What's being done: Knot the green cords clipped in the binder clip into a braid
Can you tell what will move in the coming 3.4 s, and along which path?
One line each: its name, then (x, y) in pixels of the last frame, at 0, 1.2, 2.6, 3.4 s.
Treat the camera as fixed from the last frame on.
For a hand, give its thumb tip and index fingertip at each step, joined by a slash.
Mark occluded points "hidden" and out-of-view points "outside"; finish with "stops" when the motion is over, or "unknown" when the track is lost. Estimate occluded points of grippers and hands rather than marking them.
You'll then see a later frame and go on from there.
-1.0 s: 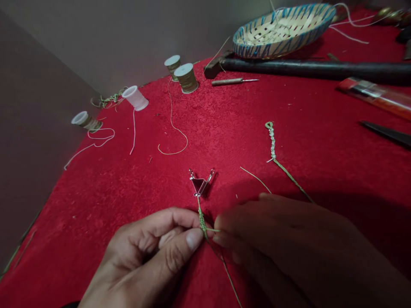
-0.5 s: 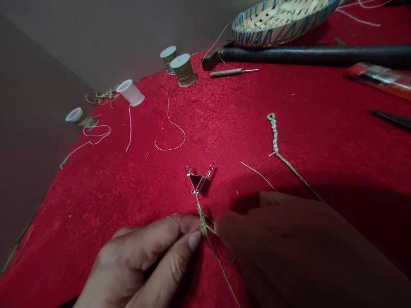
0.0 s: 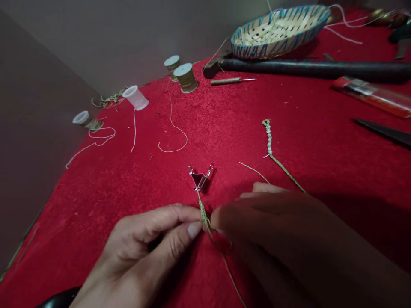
green cords being braided: (205, 219) (200, 219) (199, 221) (197, 222)
right hand: (226, 266)/(223, 245) (243, 221)/(247, 272) (215, 284)/outside (236, 213)/(227, 248)

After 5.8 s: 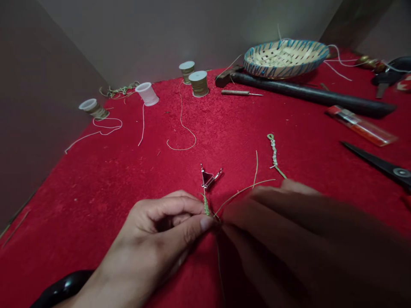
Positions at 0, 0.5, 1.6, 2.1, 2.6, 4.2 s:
left hand: (218, 215)/(214, 226) (225, 215)/(212, 229) (226, 214)/(213, 225) (227, 217)/(207, 218) (222, 223)/(197, 209) (210, 223)/(212, 222)
right hand: (214, 219)/(210, 226) (222, 198)/(213, 202) (235, 214)/(218, 240) (210, 202)/(204, 210) (208, 208)/(199, 213) (206, 216)/(205, 208)

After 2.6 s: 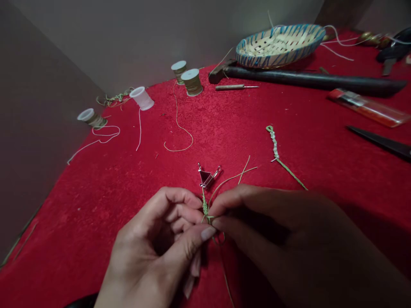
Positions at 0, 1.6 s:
left hand: (222, 224)/(196, 210) (210, 224)/(212, 223)
right hand: (207, 208)/(199, 214) (206, 217)/(204, 209)

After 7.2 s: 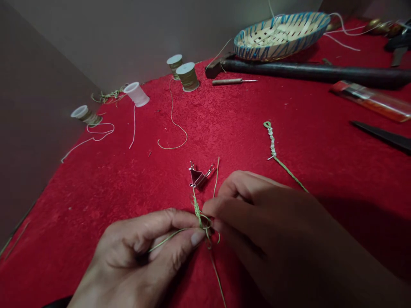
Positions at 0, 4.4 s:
left hand: (203, 211)/(208, 214) (217, 214)/(207, 231)
right hand: (179, 231)/(181, 216) (197, 219)/(188, 206)

